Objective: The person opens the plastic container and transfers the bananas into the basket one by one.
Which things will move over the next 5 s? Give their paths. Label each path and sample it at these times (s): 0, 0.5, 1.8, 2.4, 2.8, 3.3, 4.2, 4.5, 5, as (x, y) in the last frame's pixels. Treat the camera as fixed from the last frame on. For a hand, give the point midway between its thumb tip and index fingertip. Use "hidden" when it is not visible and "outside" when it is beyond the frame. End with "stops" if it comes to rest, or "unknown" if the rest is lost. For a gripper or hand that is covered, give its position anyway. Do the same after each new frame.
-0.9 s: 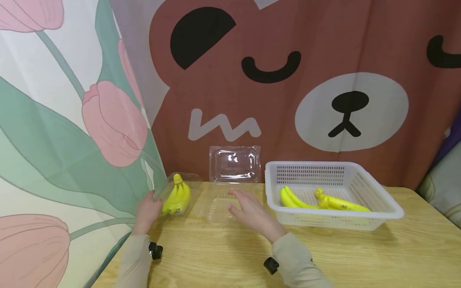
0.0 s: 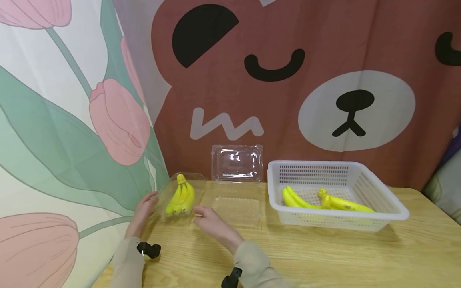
clear plastic clamshell container: (181, 198) (180, 199) (181, 191) (191, 177) (204, 177) (214, 173) (238, 173) (245, 171) (263, 173)
bunch of three yellow bananas: (181, 198) (181, 199) (181, 191) (192, 178) (205, 177) (214, 173) (237, 174) (245, 173) (262, 174)
left hand: (159, 195) (158, 196) (158, 189) (170, 179) (184, 179) (193, 176) (218, 175) (227, 174) (244, 174)
right hand: (193, 214) (190, 216) (193, 207) (204, 187) (218, 181) (229, 175) (257, 176) (267, 176) (284, 177)

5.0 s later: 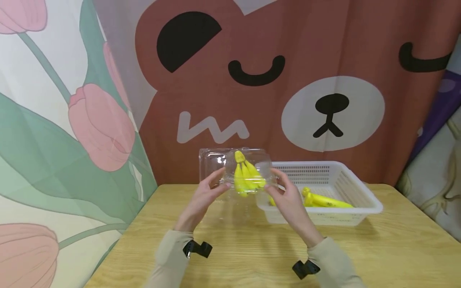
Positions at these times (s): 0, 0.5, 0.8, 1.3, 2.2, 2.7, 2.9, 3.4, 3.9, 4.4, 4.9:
clear plastic clamshell container: (249, 174) (267, 171) (277, 172) (283, 177) (287, 192) (288, 204) (288, 208) (292, 230) (295, 245) (295, 256) (295, 260)
bunch of three yellow bananas: (248, 175) (265, 174) (275, 174) (281, 179) (285, 194) (286, 207) (287, 210) (289, 231) (292, 246) (293, 258) (294, 262)
left hand: (231, 176) (248, 175) (256, 175) (263, 179) (259, 192) (258, 194) (260, 197) (263, 209) (265, 222) (268, 237) (271, 243)
right hand: (269, 177) (289, 176) (299, 176) (308, 179) (317, 179) (314, 186) (315, 188) (316, 204) (319, 220) (319, 238) (320, 244)

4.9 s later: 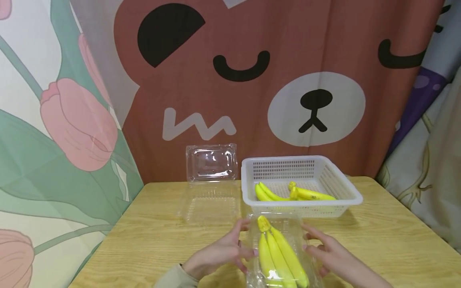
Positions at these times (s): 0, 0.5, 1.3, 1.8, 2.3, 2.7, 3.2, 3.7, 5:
left hand: (258, 238) (255, 234) (248, 235) (251, 244) (253, 246) (254, 247) (253, 246) (254, 246) (250, 251)
right hand: (304, 237) (305, 238) (278, 271) (279, 272) (274, 271) (273, 267) (275, 265) (277, 256) (320, 252)

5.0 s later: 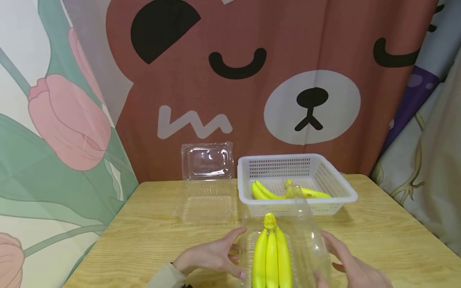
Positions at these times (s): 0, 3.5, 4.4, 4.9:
clear plastic clamshell container: (282, 250) (291, 254) stops
right hand: (317, 250) (335, 264) (287, 231) (280, 232)

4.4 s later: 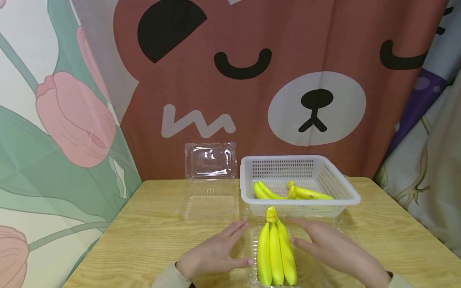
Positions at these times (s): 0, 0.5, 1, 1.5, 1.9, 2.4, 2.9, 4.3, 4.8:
bunch of three yellow bananas: (276, 252) (276, 251) (274, 250) (269, 249) (269, 249) (269, 247) (272, 245) (280, 228) (281, 225)
right hand: (289, 232) (282, 232) (279, 239) (273, 237) (272, 235) (272, 232) (276, 230) (284, 217) (286, 215)

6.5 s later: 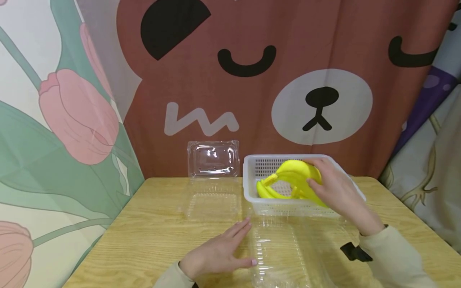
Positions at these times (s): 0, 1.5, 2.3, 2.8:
right hand: (308, 170) (298, 167) (296, 172) unknown

